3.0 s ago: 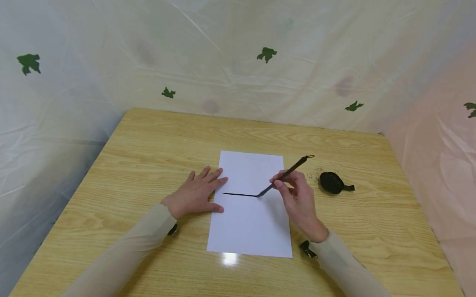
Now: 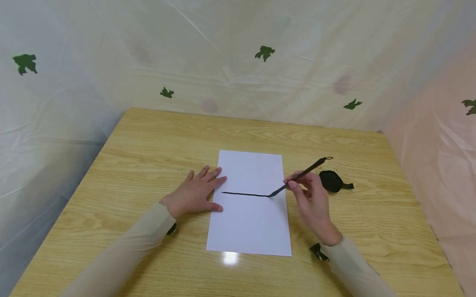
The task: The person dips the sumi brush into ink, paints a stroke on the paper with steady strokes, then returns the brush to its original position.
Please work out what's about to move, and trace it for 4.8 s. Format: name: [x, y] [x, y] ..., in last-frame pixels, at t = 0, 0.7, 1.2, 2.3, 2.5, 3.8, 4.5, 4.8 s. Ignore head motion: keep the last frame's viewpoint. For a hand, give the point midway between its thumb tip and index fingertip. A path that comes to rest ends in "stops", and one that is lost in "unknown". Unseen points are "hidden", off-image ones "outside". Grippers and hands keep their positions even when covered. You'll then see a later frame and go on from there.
dark sumi brush with hanging loop: [298, 177] [301, 177] [305, 178] [310, 177] [311, 177] [349, 176] [393, 181] [406, 182]
right hand: [293, 178] [297, 179] [299, 180] [304, 178] [305, 177] [339, 176] [376, 179] [389, 180]

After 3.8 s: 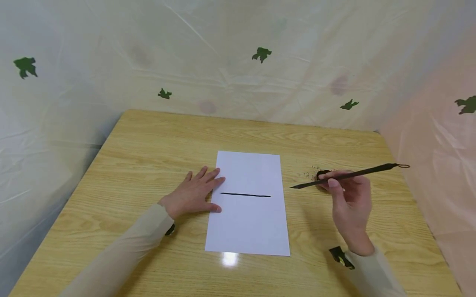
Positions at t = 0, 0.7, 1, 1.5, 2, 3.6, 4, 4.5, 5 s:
dark sumi brush with hanging loop: [345, 176] [388, 180] [401, 180] [412, 180] [401, 181] [342, 205] stops
right hand: [335, 176] [372, 178] [385, 179] [395, 178] [388, 175] [346, 210] [347, 211] [347, 213] [349, 215]

